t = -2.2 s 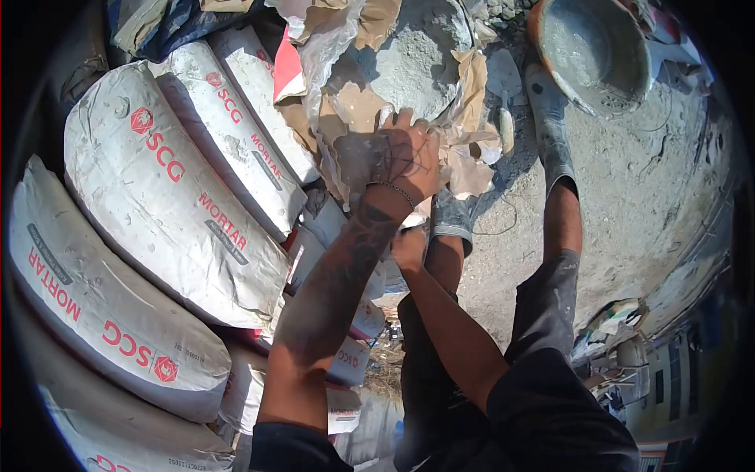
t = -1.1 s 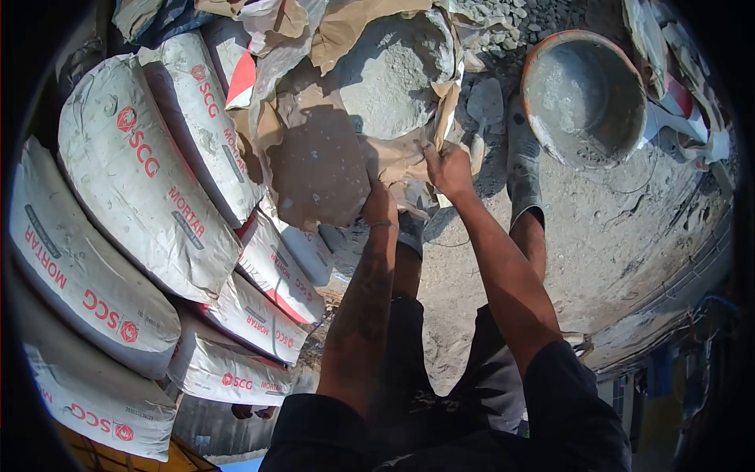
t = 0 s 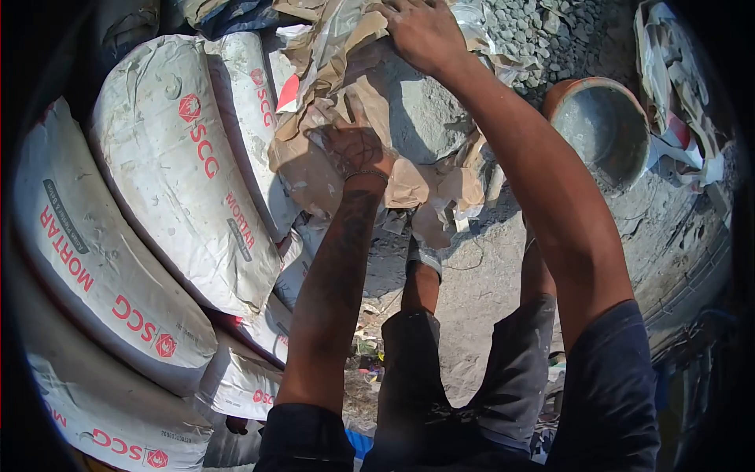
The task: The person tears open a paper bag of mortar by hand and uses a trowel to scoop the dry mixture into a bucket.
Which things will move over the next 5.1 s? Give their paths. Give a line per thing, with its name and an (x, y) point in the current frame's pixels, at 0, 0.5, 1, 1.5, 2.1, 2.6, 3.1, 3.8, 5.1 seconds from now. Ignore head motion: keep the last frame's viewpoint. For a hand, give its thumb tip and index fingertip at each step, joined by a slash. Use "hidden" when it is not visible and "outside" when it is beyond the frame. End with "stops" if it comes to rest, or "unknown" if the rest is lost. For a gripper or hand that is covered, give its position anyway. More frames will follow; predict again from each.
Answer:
torn brown paper mortar bag: (389, 106) (393, 104) (403, 121) (402, 123) (405, 115) stops
trowel with wooden handle: (497, 179) (503, 160) (506, 148) (458, 117) (441, 100) (456, 146) (489, 156) (615, 176) (438, 119)
left hand: (357, 144)/(347, 103) (369, 155)/(357, 130) (489, 263)/(488, 245) (356, 106)/(348, 105) (444, 324)/(436, 313) (442, 343)/(432, 333) (474, 356)/(465, 343) (523, 353)/(516, 344) (391, 312)/(396, 305)
right hand: (389, 24)/outside (463, 42)/(477, 29) (492, 177)/(505, 172) (541, 160)/(528, 127) (455, 110)/(457, 105) (470, 154)/(477, 141) (516, 181)/(528, 167) (607, 202)/(606, 200) (465, 131)/(463, 128)

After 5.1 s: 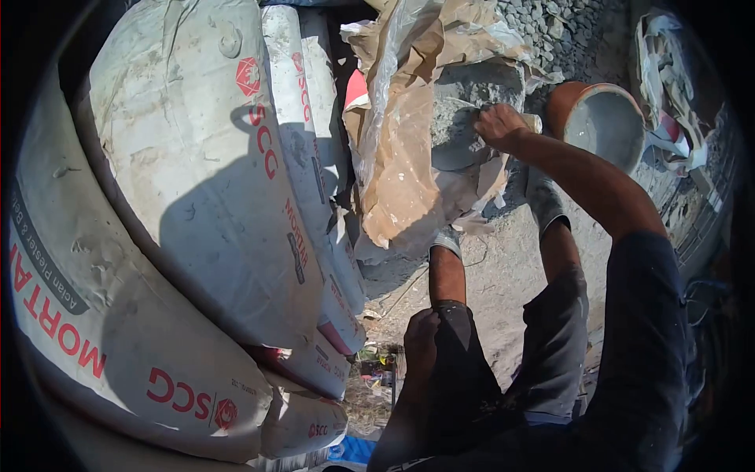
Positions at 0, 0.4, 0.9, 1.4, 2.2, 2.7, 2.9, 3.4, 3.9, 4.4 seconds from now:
trowel with wooden handle: (467, 120) (480, 140) (491, 146) (605, 167) (604, 162) (510, 112) (497, 115) (504, 99) (491, 118) (500, 133)
left hand: (431, 316)/(432, 309) (459, 317)/(459, 309) (498, 325)/(494, 315) (540, 318)/(534, 309) (520, 312)/(516, 303) (457, 312)/(456, 305) (448, 316)/(447, 309) (451, 323)/(450, 316) (469, 332)/(464, 319) (488, 321)/(486, 312)
right hand: (487, 132)/(483, 128) (502, 154)/(507, 145) (523, 169)/(536, 162) (608, 201)/(606, 190) (609, 206)/(600, 209) (496, 147)/(509, 137) (480, 164)/(498, 142) (480, 134)/(492, 125) (474, 149)/(480, 151) (502, 196)/(512, 197)

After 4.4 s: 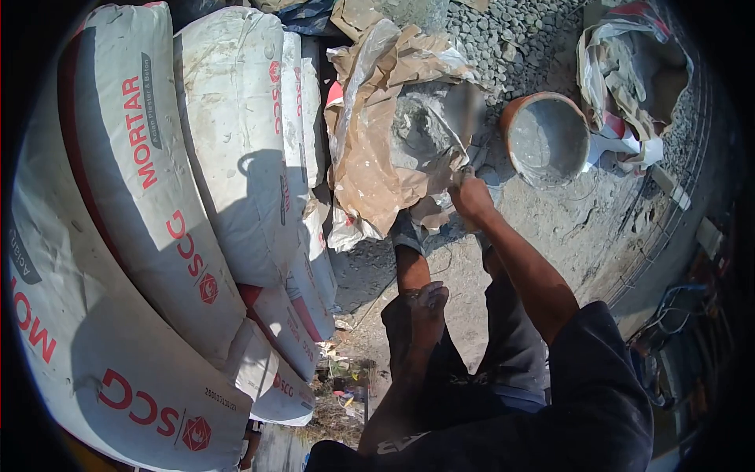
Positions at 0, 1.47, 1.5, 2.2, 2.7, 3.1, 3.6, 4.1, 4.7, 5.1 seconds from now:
trowel with wooden handle: (448, 136) (439, 145) (436, 149) (494, 147) (550, 153) (549, 166) (473, 107) (435, 139) (437, 143) (503, 146)
left hand: (442, 291)/(441, 286) (421, 288)/(421, 285) (422, 288)/(422, 285) (478, 290)/(473, 284) (492, 291)/(488, 286) (494, 290)/(490, 284) (460, 294)/(454, 287) (421, 295)/(425, 293) (450, 296)/(447, 289) (487, 300)/(482, 292)
right hand: (451, 186)/(461, 189) (447, 149)/(454, 148) (446, 152)/(455, 150) (523, 168)/(532, 170) (558, 183)/(563, 191) (564, 184)/(568, 199) (493, 129)/(495, 120) (444, 148)/(451, 145) (461, 153)/(474, 151) (529, 170)/(537, 170)

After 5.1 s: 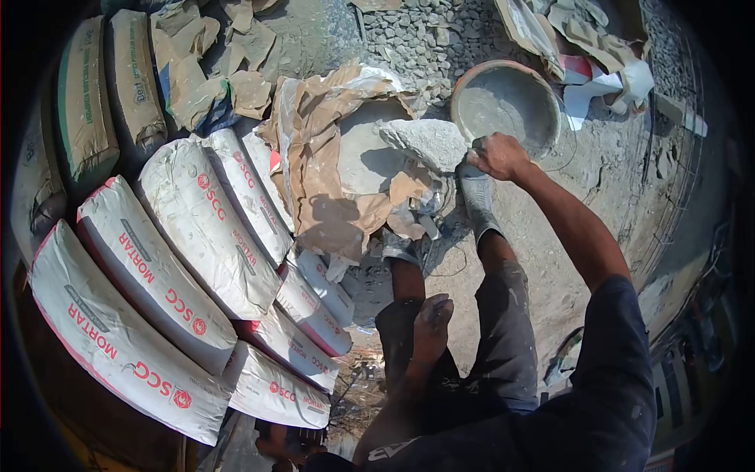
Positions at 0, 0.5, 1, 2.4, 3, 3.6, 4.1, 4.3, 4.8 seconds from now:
trowel with wooden handle: (439, 145) (511, 135) (513, 137) (398, 167) (416, 147) (507, 135) (501, 140) (424, 120) (389, 131)
left hand: (450, 307)/(447, 299) (469, 303)/(467, 297) (467, 308)/(464, 303) (374, 280)/(383, 276) (426, 287)/(426, 279) (459, 284)/(459, 277) (443, 277)/(444, 272) (422, 280)/(426, 277) (403, 294)/(405, 290)
right hand: (473, 160)/(488, 155) (526, 156)/(539, 162) (518, 155)/(520, 169) (410, 170)/(414, 161) (450, 159)/(463, 156) (519, 157)/(528, 168) (513, 163)/(519, 180) (454, 143)/(462, 138) (396, 136)/(395, 131)

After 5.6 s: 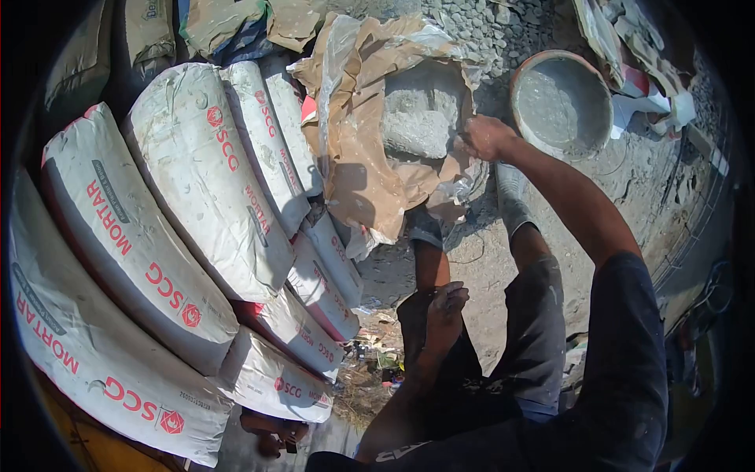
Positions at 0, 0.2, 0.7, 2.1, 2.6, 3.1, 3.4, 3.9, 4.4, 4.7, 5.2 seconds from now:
trowel with wooden handle: (429, 135) (461, 131) (563, 134) (444, 115) (462, 108) (452, 124) (443, 140) (449, 85) (445, 88) (442, 122) (453, 108)
left hand: (464, 295)/(462, 286) (481, 294)/(479, 285) (508, 300)/(504, 292) (415, 267)/(423, 264) (403, 246)/(410, 245) (402, 237)/(410, 239) (408, 234)/(414, 235) (414, 250)/(419, 247) (423, 268)/(427, 265) (425, 262)/(427, 256) (430, 262)/(438, 260)
right hand: (459, 146)/(474, 142) (502, 153)/(516, 150) (568, 161)/(570, 178) (478, 138)/(474, 126) (457, 145)/(462, 142) (453, 156)/(451, 154) (445, 180)/(455, 180) (447, 120)/(452, 121) (452, 129)/(455, 127) (464, 147)/(468, 145) (480, 111)/(474, 102)

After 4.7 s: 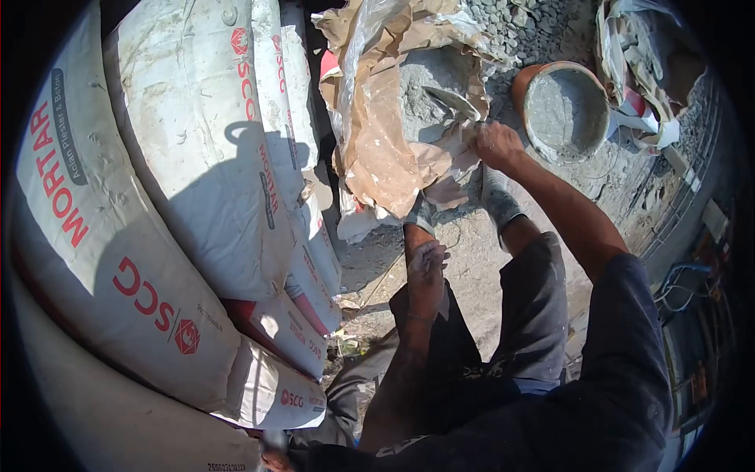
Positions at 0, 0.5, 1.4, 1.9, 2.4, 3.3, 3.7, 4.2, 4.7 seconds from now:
trowel with wooden handle: (458, 107) (458, 95) (440, 130) (530, 127) (563, 138) (450, 60) (447, 104) (443, 122) (491, 122)
left hand: (439, 249)/(438, 243) (435, 249)/(440, 247) (457, 264)/(456, 260) (481, 267)/(477, 264) (494, 274)/(488, 270) (443, 281)/(438, 276) (437, 276)/(432, 271) (449, 274)/(447, 269) (485, 277)/(480, 270)
right hand: (479, 136)/(480, 134) (485, 102)/(480, 93) (464, 138)/(478, 132) (556, 156)/(558, 152) (563, 169)/(565, 174) (455, 84)/(450, 68) (461, 107)/(459, 101) (468, 128)/(473, 119) (526, 148)/(535, 147)

